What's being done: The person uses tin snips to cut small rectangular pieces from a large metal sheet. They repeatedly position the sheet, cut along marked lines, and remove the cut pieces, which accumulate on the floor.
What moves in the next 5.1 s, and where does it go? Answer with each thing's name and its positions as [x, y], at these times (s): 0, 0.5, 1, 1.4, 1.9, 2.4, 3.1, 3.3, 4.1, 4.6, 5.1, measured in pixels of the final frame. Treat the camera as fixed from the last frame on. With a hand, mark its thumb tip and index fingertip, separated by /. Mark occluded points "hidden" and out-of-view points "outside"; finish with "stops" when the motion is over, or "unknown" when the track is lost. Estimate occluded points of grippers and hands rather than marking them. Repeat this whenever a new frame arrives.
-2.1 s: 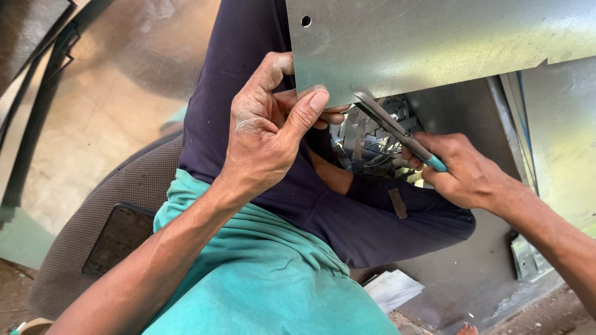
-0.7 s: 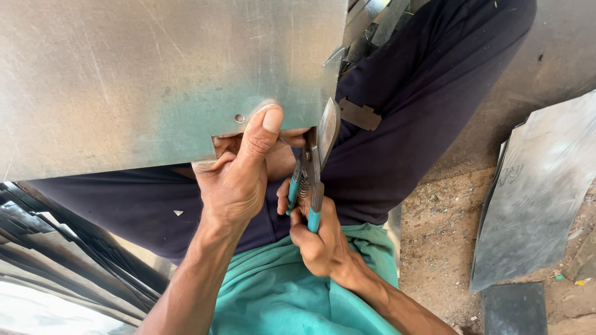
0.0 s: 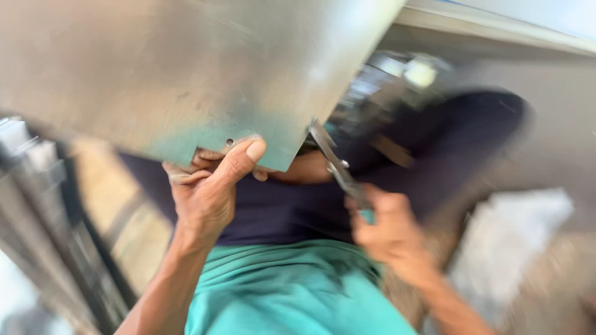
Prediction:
tin snips with teal handles: [340, 171] [312, 144] [353, 216] [348, 220] [341, 226] stops
large notched metal sheet: [205, 70] [204, 75] [163, 48] outside hidden hidden hidden hidden hidden hidden hidden
large metal sheet with white stains: [531, 17] [531, 17] [531, 17] [531, 17] [531, 17] [531, 17] [531, 17] outside outside outside outside
small brown metal template: [392, 152] [392, 152] [392, 152] [392, 152] [392, 152] [392, 152] [392, 152] [392, 152] [407, 173] [416, 184] [389, 187]
small metal offcut strip: hidden [274, 107] [259, 112] hidden hidden hidden hidden hidden hidden hidden hidden
left hand: [259, 133]/[259, 134] [217, 131]/[216, 115] [261, 111]/[254, 99] outside unknown
right hand: [343, 197]/[339, 191] [335, 175]/[331, 172] [380, 248]/[385, 231] [236, 136]/[235, 141] [434, 133]/[405, 122] [378, 165]/[369, 152] [578, 23]/outside [548, 7]/outside [355, 145]/[366, 122] [412, 181]/[432, 161] [392, 186]/[400, 170]

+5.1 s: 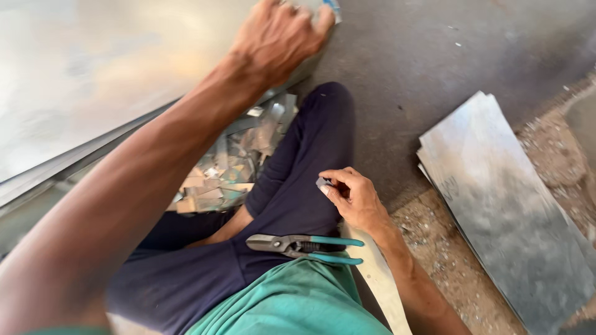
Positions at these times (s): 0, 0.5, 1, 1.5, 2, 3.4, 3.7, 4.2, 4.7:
tin snips with teal handles: [303, 247] [303, 247] [303, 247] [303, 247] [303, 247] [357, 227] [271, 206] [235, 203] [255, 184]
large metal sheet with white stains: [127, 92] [171, 116] [201, 124] [204, 126] [208, 126] [194, 163] [160, 183] [158, 192] [170, 187]
small brown metal template: [324, 183] [362, 155] [343, 137] [352, 132] [361, 127] [340, 145] stops
right hand: [322, 181]/[322, 167] [360, 156]/[364, 144] [343, 147]/[348, 139] [299, 140]/[305, 146] [368, 145]/[363, 137] [393, 232]/[388, 220] [356, 223]/[334, 201] [333, 214]/[311, 197] [340, 190]/[340, 186]

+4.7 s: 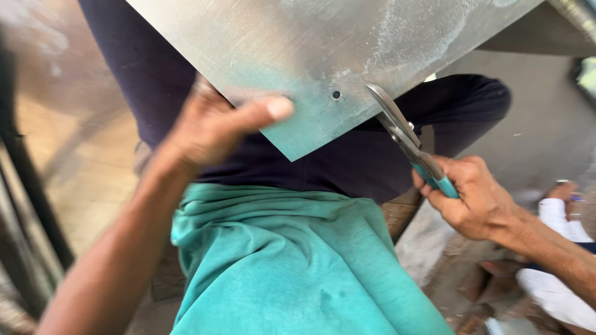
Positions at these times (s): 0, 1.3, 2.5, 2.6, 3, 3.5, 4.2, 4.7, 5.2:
tin snips with teal handles: [410, 144] [380, 154] [434, 126] [441, 116] [407, 113] [412, 115] [451, 178] [424, 132] [426, 132]
large metal sheet with white stains: [321, 56] [380, 46] outside outside outside outside [416, 19] [424, 12] [428, 9]
left hand: [290, 112]/[290, 100] [416, 111]/[413, 98] [361, 86]/[359, 77] [377, 72]/[372, 66] [460, 74]/[445, 66] [456, 77]/[439, 67] [409, 85]/[400, 71] [387, 107]/[370, 96] [390, 106]/[381, 90]
right hand: [431, 194]/[422, 186] [353, 188]/[345, 175] [399, 162]/[396, 151] [397, 173]/[391, 148] [367, 155]/[364, 131] [375, 151]/[374, 140] [459, 226]/[434, 187] [455, 186]/[425, 152] [463, 186]/[433, 154]

